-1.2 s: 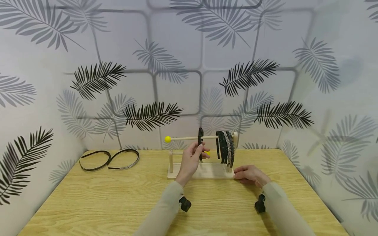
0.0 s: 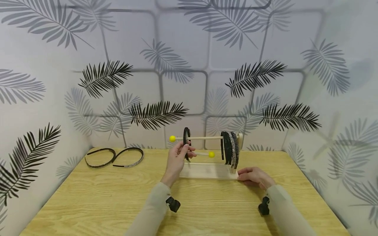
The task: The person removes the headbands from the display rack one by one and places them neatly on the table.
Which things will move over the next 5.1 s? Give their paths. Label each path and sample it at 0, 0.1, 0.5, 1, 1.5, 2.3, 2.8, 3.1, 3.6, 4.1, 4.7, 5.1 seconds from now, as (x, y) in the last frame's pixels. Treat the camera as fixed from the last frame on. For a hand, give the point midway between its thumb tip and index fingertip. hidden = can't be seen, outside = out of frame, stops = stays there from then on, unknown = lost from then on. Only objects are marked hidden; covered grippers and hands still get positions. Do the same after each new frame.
black toothed headband: (186, 142) (185, 142) (182, 140) (176, 139) (173, 141) (168, 142) (167, 142) (168, 146) (168, 150) (160, 155) (156, 156) (157, 157)
left hand: (191, 141) (189, 141) (184, 140) (175, 137) (172, 138) (171, 140) (169, 143) (171, 145) (173, 150) (174, 153) (171, 158) (172, 160)

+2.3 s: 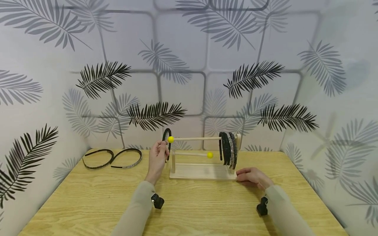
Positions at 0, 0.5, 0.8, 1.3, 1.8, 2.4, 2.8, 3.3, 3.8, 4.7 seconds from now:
black toothed headband: (167, 142) (165, 143) (166, 147) (167, 151) (158, 156) (154, 157) (155, 158) stops
left hand: (170, 141) (168, 144) (170, 146) (172, 151) (172, 154) (169, 159) (170, 161) (169, 160) (170, 156) (177, 159)

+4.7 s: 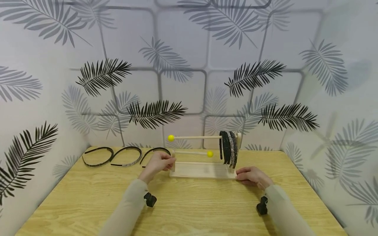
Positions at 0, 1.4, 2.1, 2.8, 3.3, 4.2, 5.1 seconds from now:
black comb headband: (224, 146) (224, 146) (224, 146) (224, 146) (224, 146) (225, 145) (215, 146)
black ridged headband: hidden hidden hidden hidden hidden (228, 147) (219, 147)
left hand: (177, 157) (196, 150) (206, 149) (213, 147) (222, 146) (226, 142) (218, 143)

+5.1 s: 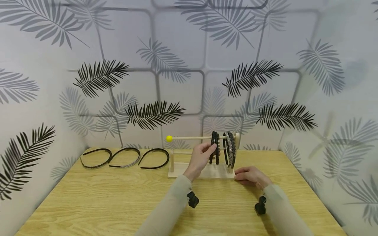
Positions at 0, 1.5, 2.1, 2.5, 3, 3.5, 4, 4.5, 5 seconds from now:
black comb headband: (213, 146) (199, 145) (191, 147) (187, 149) (180, 148) (176, 145) (168, 141) (163, 144) (153, 147)
left hand: (216, 143) (204, 142) (193, 140) (185, 139) (177, 139) (171, 138) (167, 137) (161, 137) (155, 141)

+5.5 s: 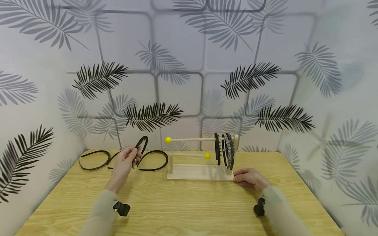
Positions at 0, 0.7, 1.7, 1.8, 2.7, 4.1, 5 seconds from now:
black comb headband: (140, 151) (124, 157) (104, 172) (102, 173) (91, 182) (76, 184) (74, 185)
left hand: (144, 146) (129, 153) (114, 164) (113, 167) (106, 181) (97, 182) (119, 168)

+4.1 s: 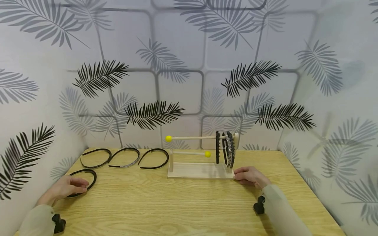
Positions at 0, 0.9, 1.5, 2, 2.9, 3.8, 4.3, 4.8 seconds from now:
left hand: (98, 180) (120, 166) (137, 163) (152, 166) (170, 161) (188, 154) (197, 151) (209, 149)

